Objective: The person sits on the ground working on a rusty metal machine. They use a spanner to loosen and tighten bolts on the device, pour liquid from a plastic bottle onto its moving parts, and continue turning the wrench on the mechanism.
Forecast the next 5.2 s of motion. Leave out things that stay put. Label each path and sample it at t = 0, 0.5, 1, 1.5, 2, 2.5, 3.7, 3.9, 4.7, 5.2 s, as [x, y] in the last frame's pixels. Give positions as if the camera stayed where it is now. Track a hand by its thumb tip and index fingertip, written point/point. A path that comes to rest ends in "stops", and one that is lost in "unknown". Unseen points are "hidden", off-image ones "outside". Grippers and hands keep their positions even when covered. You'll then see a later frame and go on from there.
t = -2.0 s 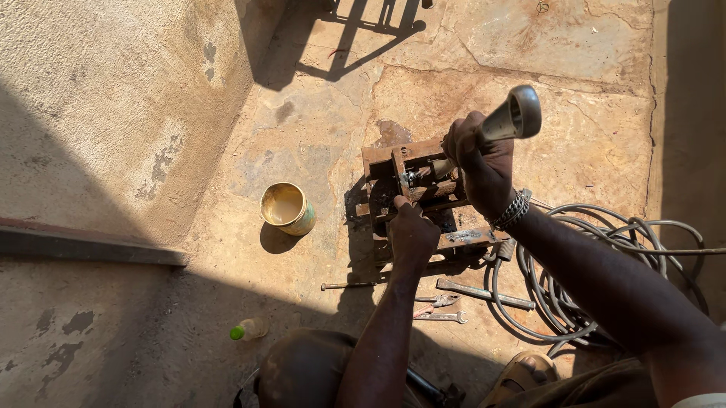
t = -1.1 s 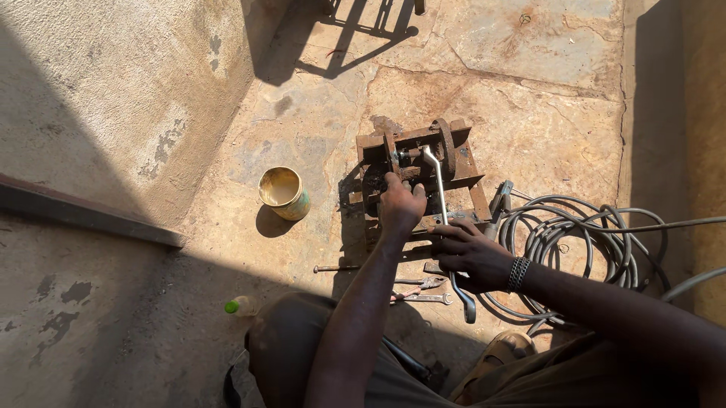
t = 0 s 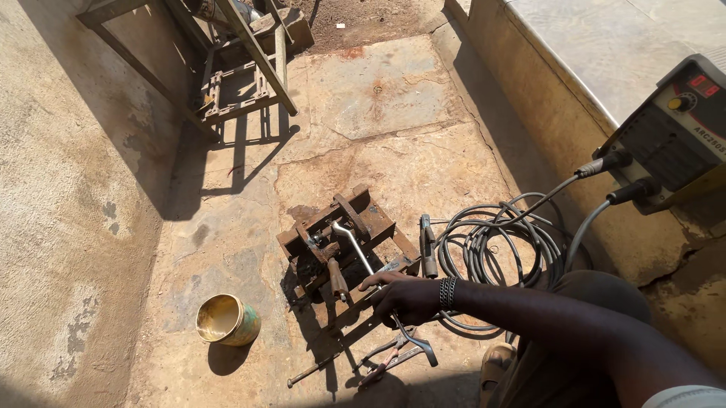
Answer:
long silver ring spanner: [378, 284] [381, 287] [377, 280] [378, 285] [382, 288] [381, 288] [401, 266] stops
clear plastic bottle with green cap: hidden outside [227, 229] [287, 203] [302, 197] [299, 196] [280, 272] [285, 267] [266, 261] [269, 263]
right hand: [395, 322]/[396, 324] [395, 319]/[388, 324] [394, 317]/[395, 319] [398, 324]/[401, 325] [404, 325]/[406, 328] [405, 322]/[405, 329] [424, 304]/[415, 307] [425, 301]/[424, 301] [427, 296]/[420, 299] [425, 297]/[417, 301]

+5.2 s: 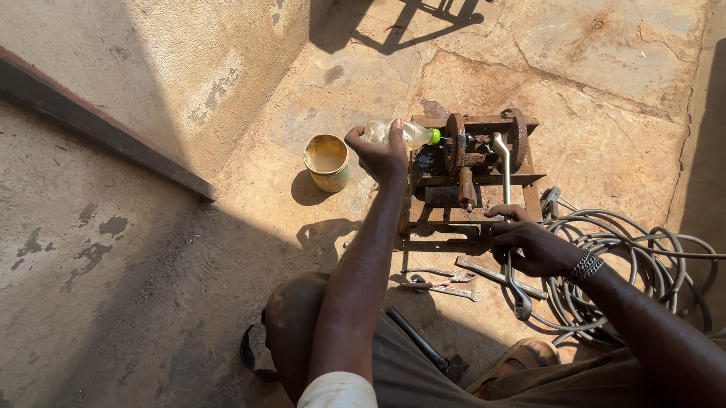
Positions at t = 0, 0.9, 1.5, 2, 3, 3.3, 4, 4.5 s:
long silver ring spanner: [507, 216] [488, 219] [476, 224] [471, 220] [488, 216] [569, 135] [522, 60] [526, 62]
clear plastic bottle with green cap: [399, 135] [308, 199] hidden hidden [263, 286] stops
left hand: [395, 119]/[360, 126] [320, 200]/[311, 169] [280, 284]/[264, 259] [275, 277]/[259, 258] [442, 178]/[427, 167] [449, 178]/[427, 166] [465, 198]/[437, 183] [457, 193]/[432, 181]
right hand: [503, 259]/[493, 257] [480, 259]/[485, 261] [469, 263]/[472, 264] [465, 261]/[467, 263] [468, 248]/[482, 246] [569, 121]/[557, 144] outside/[534, 29] [529, 6]/[528, 39]

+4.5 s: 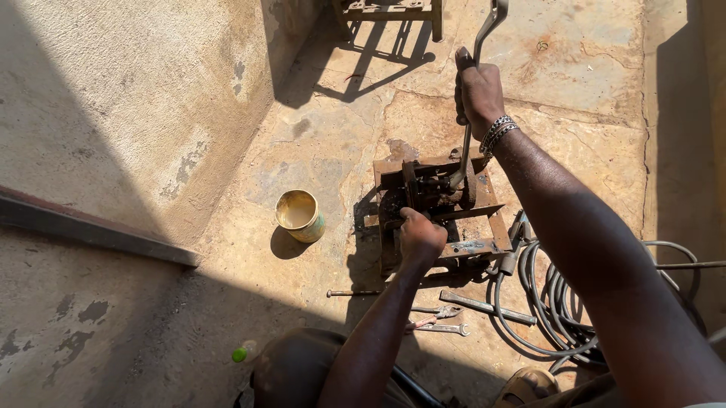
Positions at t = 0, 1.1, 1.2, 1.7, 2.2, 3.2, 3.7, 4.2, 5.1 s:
long silver ring spanner: [470, 100] [477, 103] [475, 101] [469, 107] [466, 105] [487, 239] [500, 165] [466, 109] [458, 105]
left hand: [433, 225]/[408, 216] [429, 226]/[409, 217] [426, 226]/[407, 217] [419, 226]/[402, 221] [421, 229]/[403, 220] [422, 220]/[404, 215] [428, 225]/[408, 215] [434, 227]/[414, 218] [437, 230]/[413, 218]
right hand: [461, 51]/[466, 79] [478, 43]/[481, 71] [475, 43]/[478, 73] [494, 6]/[491, 23] outside/[484, 28] [481, 273]/[500, 265] [505, 140]/[504, 168] [456, 51]/[466, 78] [452, 55]/[461, 82]

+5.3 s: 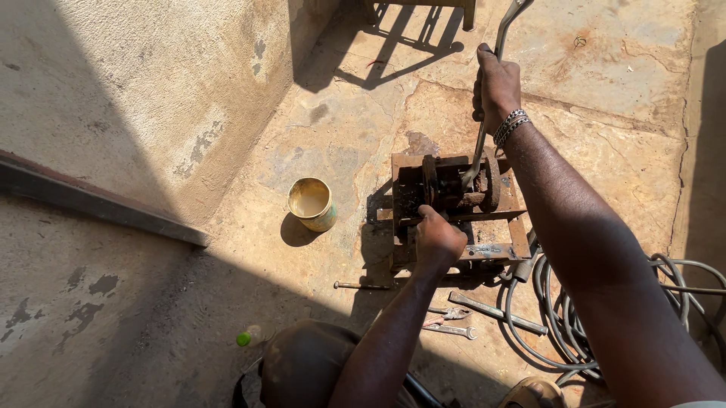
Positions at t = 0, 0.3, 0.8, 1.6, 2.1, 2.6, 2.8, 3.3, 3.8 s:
long silver ring spanner: [488, 102] [489, 102] [499, 104] [502, 104] [504, 111] [517, 246] [515, 250] [511, 246] [513, 125]
right hand: [483, 46]/[489, 74] [483, 47]/[488, 76] [494, 45]/[503, 78] [505, 47]/[512, 76] [511, 56]/[514, 94] [505, 268]/[518, 270] [502, 279]/[515, 273] [494, 271]/[505, 260] [513, 92]/[519, 128]

